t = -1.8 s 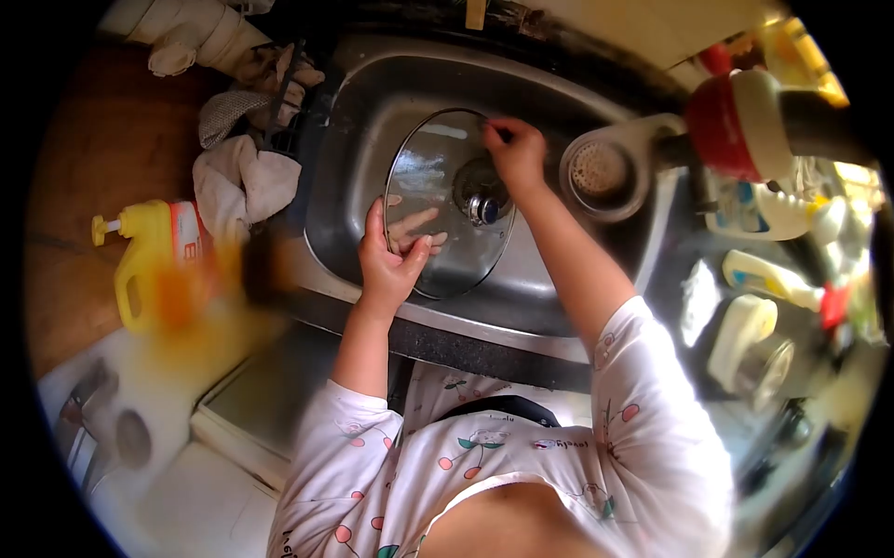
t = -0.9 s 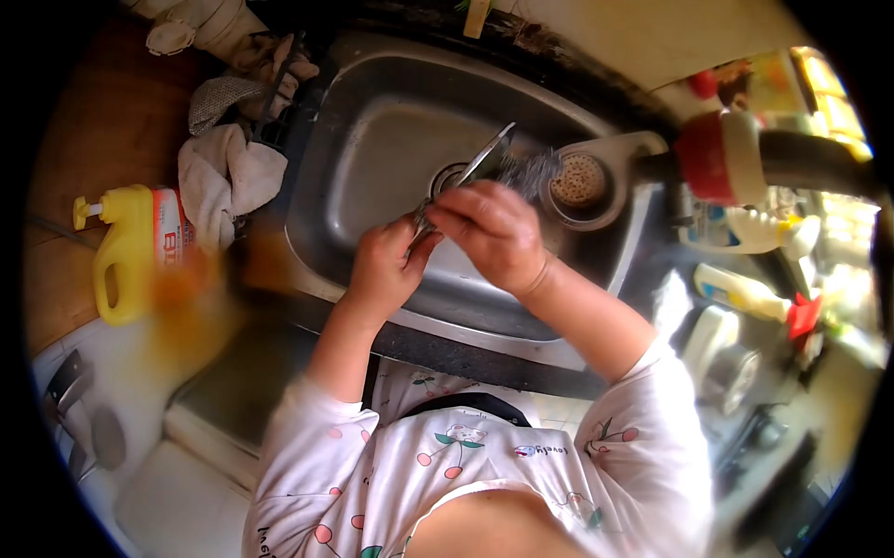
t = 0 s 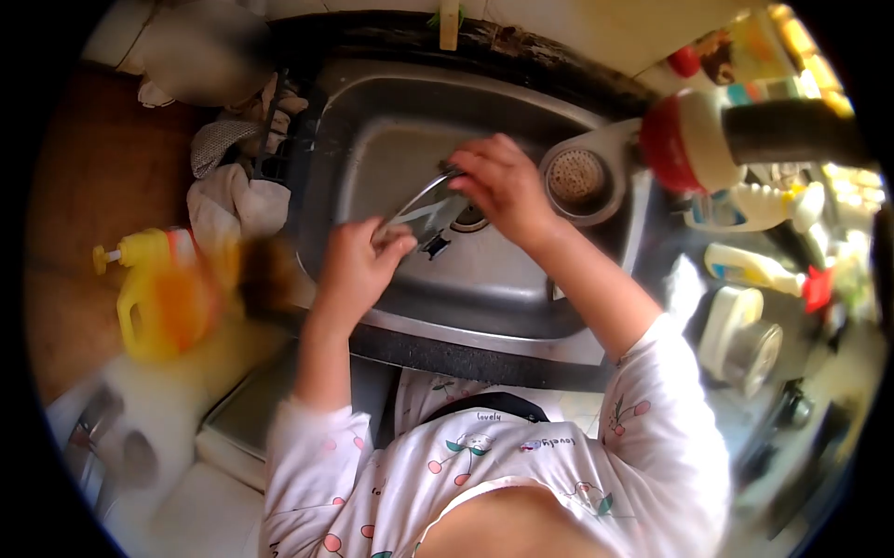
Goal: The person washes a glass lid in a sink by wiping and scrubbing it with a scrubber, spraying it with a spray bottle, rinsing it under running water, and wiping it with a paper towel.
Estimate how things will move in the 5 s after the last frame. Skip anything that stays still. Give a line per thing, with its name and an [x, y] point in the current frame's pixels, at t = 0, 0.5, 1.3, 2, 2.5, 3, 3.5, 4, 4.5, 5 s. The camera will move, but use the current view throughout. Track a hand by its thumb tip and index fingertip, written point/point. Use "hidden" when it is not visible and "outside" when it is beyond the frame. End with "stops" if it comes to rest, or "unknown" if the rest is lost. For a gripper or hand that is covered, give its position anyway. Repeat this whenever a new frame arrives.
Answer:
glass pot lid: [423, 216] [419, 226] [433, 243] [418, 213] [431, 191] [437, 189] [433, 217] [438, 213] [466, 220] [447, 224]
steel wool scrubber: [468, 199] [484, 214] [520, 199] [473, 206] [478, 199] [479, 191] [508, 205] [499, 208] [511, 217] [535, 194]
left hand: [411, 242]/[402, 239] [382, 244]/[376, 242] [408, 229]/[395, 228] [396, 239]/[385, 221] [396, 233]/[386, 220] [409, 238]/[393, 229] [411, 251]/[395, 241] [409, 267]/[397, 260] [420, 222]/[413, 206] [424, 239]/[406, 232]
right hand: [456, 186]/[455, 162] [479, 192]/[486, 174] [423, 219]/[420, 200] [469, 150]/[475, 137] [404, 231]/[392, 219] [399, 238]/[395, 223] [434, 187]/[439, 176] [479, 140]/[482, 122] [418, 214]/[418, 192] [475, 172]/[482, 161]

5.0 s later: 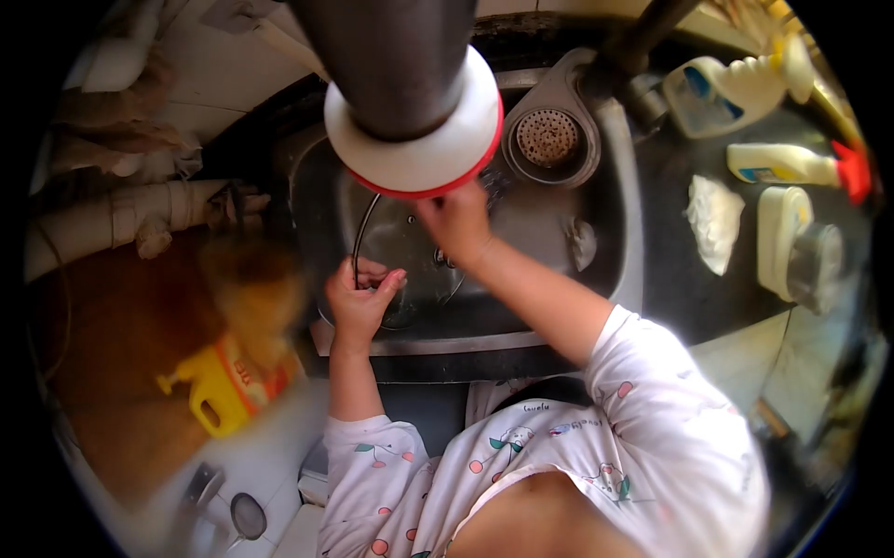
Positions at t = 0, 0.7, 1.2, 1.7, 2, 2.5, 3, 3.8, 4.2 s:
glass pot lid: [409, 254] [413, 246] [406, 248] [413, 249] [417, 265] [439, 259] [420, 237] [392, 263] [400, 267]
steel wool scrubber: [482, 188] [462, 212] [448, 228] [461, 219] [466, 230] [472, 244] [443, 290] [423, 261] [462, 217]
left hand: [399, 273]/[380, 273] [397, 290]/[377, 293] [392, 281]/[388, 282] [404, 284]/[392, 288] [418, 290]/[404, 291] [428, 296]/[416, 296] [407, 284]/[398, 292] [394, 298]/[388, 294] [370, 311]/[373, 307]
right hand: [414, 196]/[412, 184] [441, 147]/[442, 147] [424, 182]/[422, 177] [389, 254]/[387, 246] [421, 220]/[422, 217] [468, 180]/[469, 170] [397, 305]/[385, 297] [404, 187]/[407, 179] [462, 190]/[461, 191]

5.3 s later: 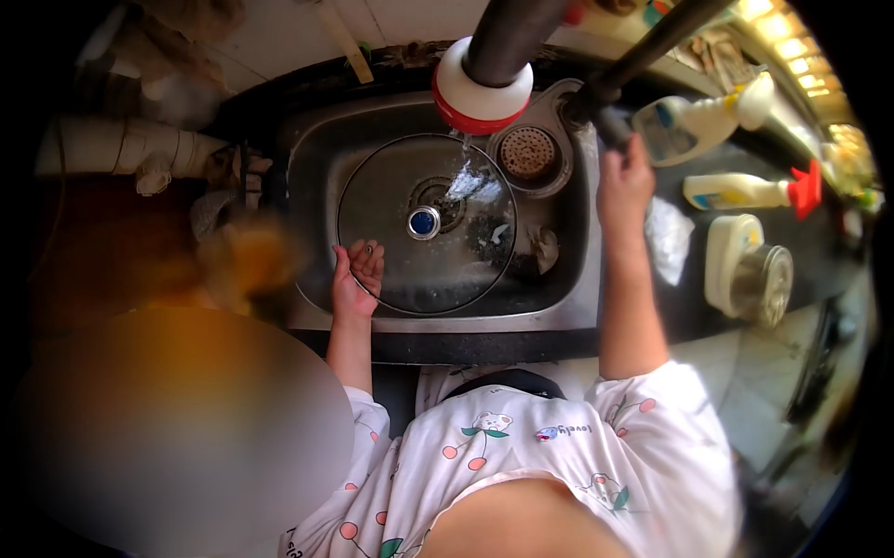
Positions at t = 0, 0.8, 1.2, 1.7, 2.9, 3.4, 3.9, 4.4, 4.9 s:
glass pot lid: [426, 225] [416, 214] [424, 209] [469, 201] [448, 213] [449, 219] [448, 215] [442, 208] [427, 222]
left hand: [331, 249]/[358, 245] [331, 249]/[358, 241] [336, 219]/[356, 223] [442, 209]/[414, 173] [419, 234]/[369, 184] [430, 245]/[372, 195] [437, 240]/[365, 196] [450, 232]/[455, 215] [458, 149]/[428, 128]
right hand: [613, 152]/[634, 134] [453, 209]/[450, 170] [475, 154]/[457, 165] [537, 190]/[509, 189] [520, 195]/[492, 198] [518, 197]/[493, 202] [517, 196]/[492, 199] [507, 202]/[481, 203] [502, 201]/[468, 208]

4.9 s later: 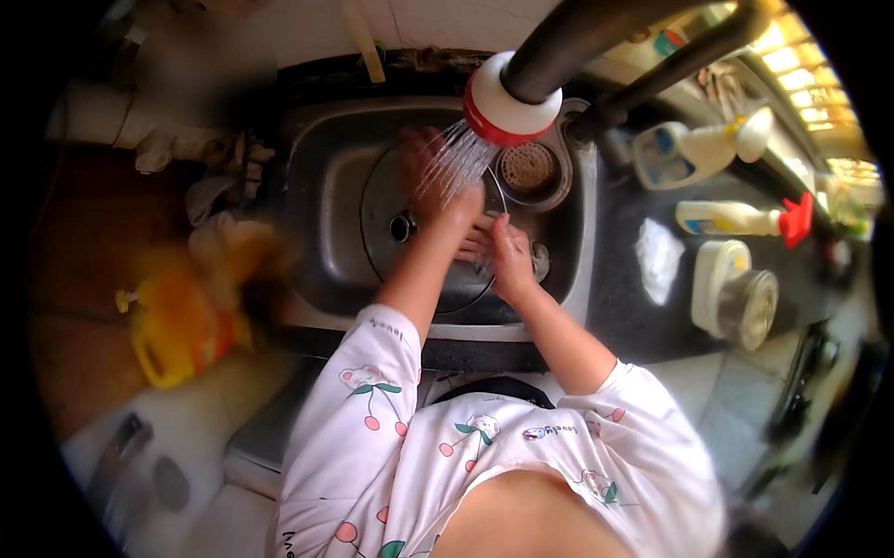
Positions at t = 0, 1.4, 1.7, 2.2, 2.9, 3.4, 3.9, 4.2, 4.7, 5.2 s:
glass pot lid: [426, 227] [387, 221] [371, 206] [404, 223] [457, 225] [414, 245] [424, 221] [381, 213] [391, 218] [416, 224]
left hand: [461, 158]/[434, 134] [297, 227]/[335, 203] [292, 246]/[313, 213] [321, 224]/[329, 225] [429, 162]/[412, 133] [332, 212]/[351, 202] [339, 225]/[348, 204] [300, 233]/[313, 197] [313, 236]/[321, 206] [334, 244]/[340, 217]
right hand: [503, 212]/[467, 217] [403, 167]/[394, 133] [388, 261]/[394, 213] [471, 176]/[446, 188] [527, 212]/[492, 214] [410, 341]/[395, 298] [349, 236]/[349, 186] [429, 254]/[426, 214] [371, 308]/[347, 270] [346, 246]/[352, 201]

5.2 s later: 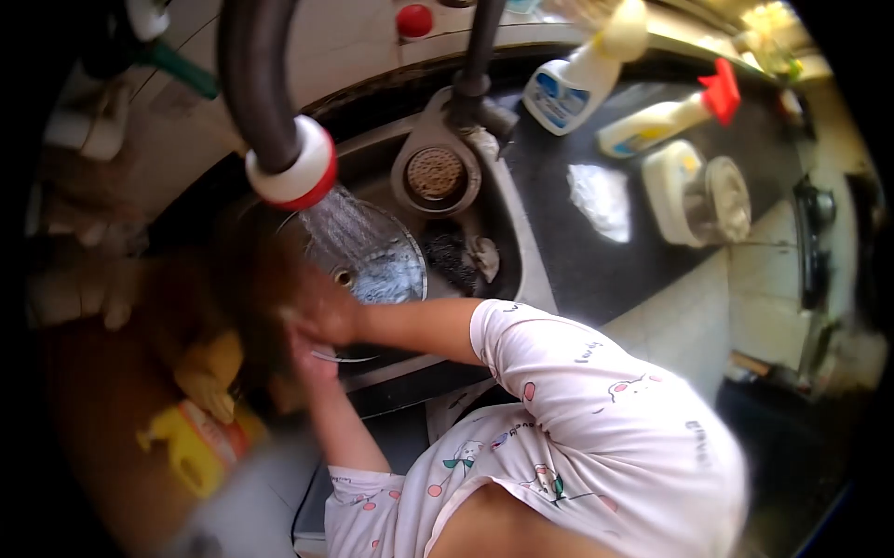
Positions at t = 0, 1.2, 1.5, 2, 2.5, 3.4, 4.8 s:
glass pot lid: [349, 276] [330, 268] [346, 249] [332, 288] [351, 254] [348, 278] [277, 320]
left hand: [285, 326]/[283, 299] [389, 212]/[360, 183] [396, 303]/[383, 257] [362, 221]/[332, 195] [351, 311]/[325, 275] [283, 326]/[295, 303] [238, 372]/[238, 345]
right hand: [297, 323]/[282, 283] [402, 232]/[382, 250] [420, 215]/[391, 231] [390, 249]/[370, 263] [419, 221]/[398, 235] [288, 319]/[269, 279] [444, 290]/[436, 277]

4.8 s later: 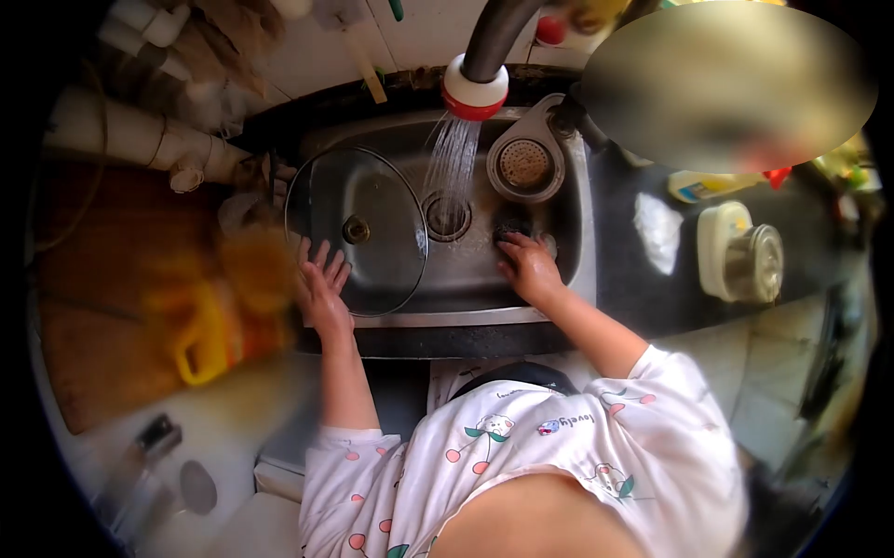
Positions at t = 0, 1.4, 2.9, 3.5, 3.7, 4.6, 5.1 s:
glass pot lid: [356, 230] [434, 229] [354, 224] [387, 224] [430, 223] [443, 231] [441, 236]
left hand: [302, 260]/[306, 242] [456, 261]/[432, 220] [296, 250]/[313, 235] [304, 257]/[336, 238] [357, 231]/[362, 230] [387, 176]/[379, 164] [361, 209]/[367, 204]
right hand: [507, 261]/[503, 247] [497, 224]/[481, 221] [550, 249]/[553, 229] [490, 204]/[485, 197] [502, 198]/[487, 196] [517, 211]/[500, 209] [518, 214]/[500, 213]

